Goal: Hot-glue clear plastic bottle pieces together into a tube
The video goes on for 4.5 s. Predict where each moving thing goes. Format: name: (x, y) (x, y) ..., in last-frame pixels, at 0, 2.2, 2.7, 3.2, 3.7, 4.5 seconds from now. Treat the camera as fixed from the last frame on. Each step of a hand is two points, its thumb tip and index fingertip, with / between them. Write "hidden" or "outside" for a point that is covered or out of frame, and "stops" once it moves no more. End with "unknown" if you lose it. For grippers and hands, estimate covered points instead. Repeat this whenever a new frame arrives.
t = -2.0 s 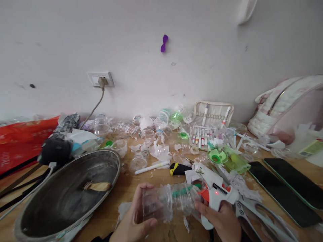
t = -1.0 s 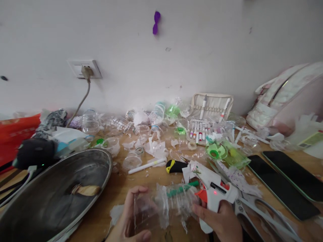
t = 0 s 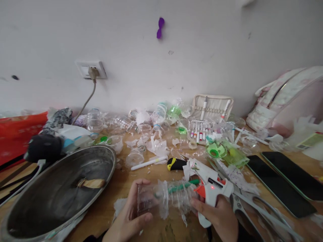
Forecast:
white hot glue gun: (209, 184) (224, 184) stops
left hand: (149, 211)/(148, 186) (143, 206)/(152, 188) (146, 209)/(155, 197) (149, 216)/(155, 194) (150, 218)/(154, 192) (149, 223)/(150, 189)
right hand: (192, 197)/(194, 199) (202, 189)/(199, 190) stops

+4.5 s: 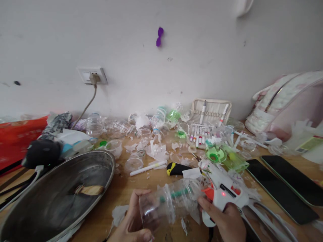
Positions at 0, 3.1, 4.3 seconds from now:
clear plastic tube of joined bottle pieces: (170, 204) (143, 177) (144, 179)
white hot glue gun: (222, 190) (188, 200) (188, 200)
cut bottle top with green cap: (181, 134) (184, 130) (200, 125)
left hand: (148, 232)/(150, 196) (132, 206)/(146, 195) (133, 201)/(146, 201)
right hand: (201, 196)/(199, 199) (187, 128)/(188, 129) (206, 124)/(204, 126)

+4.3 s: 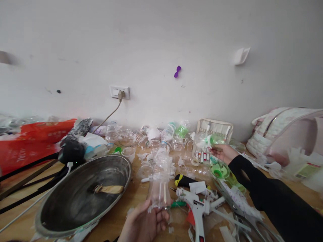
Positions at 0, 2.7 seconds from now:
clear plastic tube of joined bottle pieces: (161, 182) (131, 177)
left hand: (152, 200)/(163, 201) (140, 198)/(138, 190)
right hand: (211, 141)/(209, 143) (194, 136)/(194, 134)

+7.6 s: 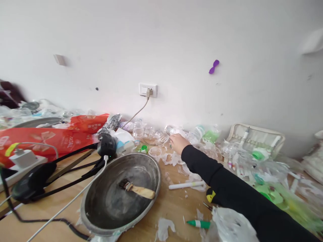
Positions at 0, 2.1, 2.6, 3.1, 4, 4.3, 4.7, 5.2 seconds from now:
clear plastic tube of joined bottle pieces: hidden (173, 205) (179, 200) (199, 208) (211, 218) (214, 217) (209, 219) (228, 241)
clear ribbed bottle with green neck ring: (159, 136) hidden hidden hidden (313, 214) (304, 224) outside outside

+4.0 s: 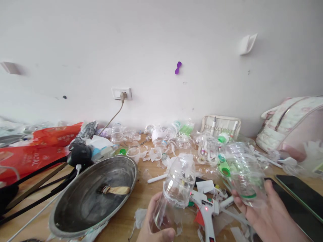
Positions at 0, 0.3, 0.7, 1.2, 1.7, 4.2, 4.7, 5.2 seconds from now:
clear plastic tube of joined bottle pieces: (175, 194) (177, 193) (176, 197) (185, 207) (189, 211) (167, 223) (167, 225) (167, 229)
clear ribbed bottle with green neck ring: (241, 171) (237, 180) (263, 160) stops
small cut bottle neck with green ring: (165, 158) (165, 158) (165, 158) (165, 158) (165, 158) (165, 158) (165, 158) (163, 165)
left hand: (172, 231)/(167, 196) (172, 233)/(166, 195) (157, 216)/(163, 199) (158, 226)/(166, 205) (158, 220)/(158, 187) (155, 191)/(161, 197) (154, 205)/(158, 199) (151, 209)/(159, 187)
right hand: (260, 180)/(244, 177) (250, 181)/(243, 179) (251, 190)/(236, 177) (236, 209)/(220, 187) (221, 215)/(214, 193) unknown

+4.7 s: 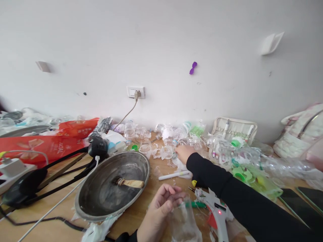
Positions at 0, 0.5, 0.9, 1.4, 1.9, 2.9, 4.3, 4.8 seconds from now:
clear plastic tube of joined bottle pieces: (184, 222) (184, 225) (184, 228) (183, 226) (187, 229) (186, 228) (194, 213) (177, 217)
small cut bottle neck with green ring: (175, 157) (176, 164) (175, 193) (175, 193) (178, 198) (176, 197) hidden hidden
left hand: (171, 201)/(174, 196) (169, 205)/(174, 185) (172, 199)/(177, 193) (173, 197)/(176, 182) (175, 205)/(176, 196) (178, 206)/(181, 193) (163, 183)/(181, 185) (166, 185)/(183, 200)
right hand: (175, 155)/(177, 155) (182, 162)/(183, 165) (185, 194)/(183, 199) (181, 196)/(180, 193) (179, 208)/(176, 194) (180, 201)/(181, 199) (234, 156)/(228, 156) unknown

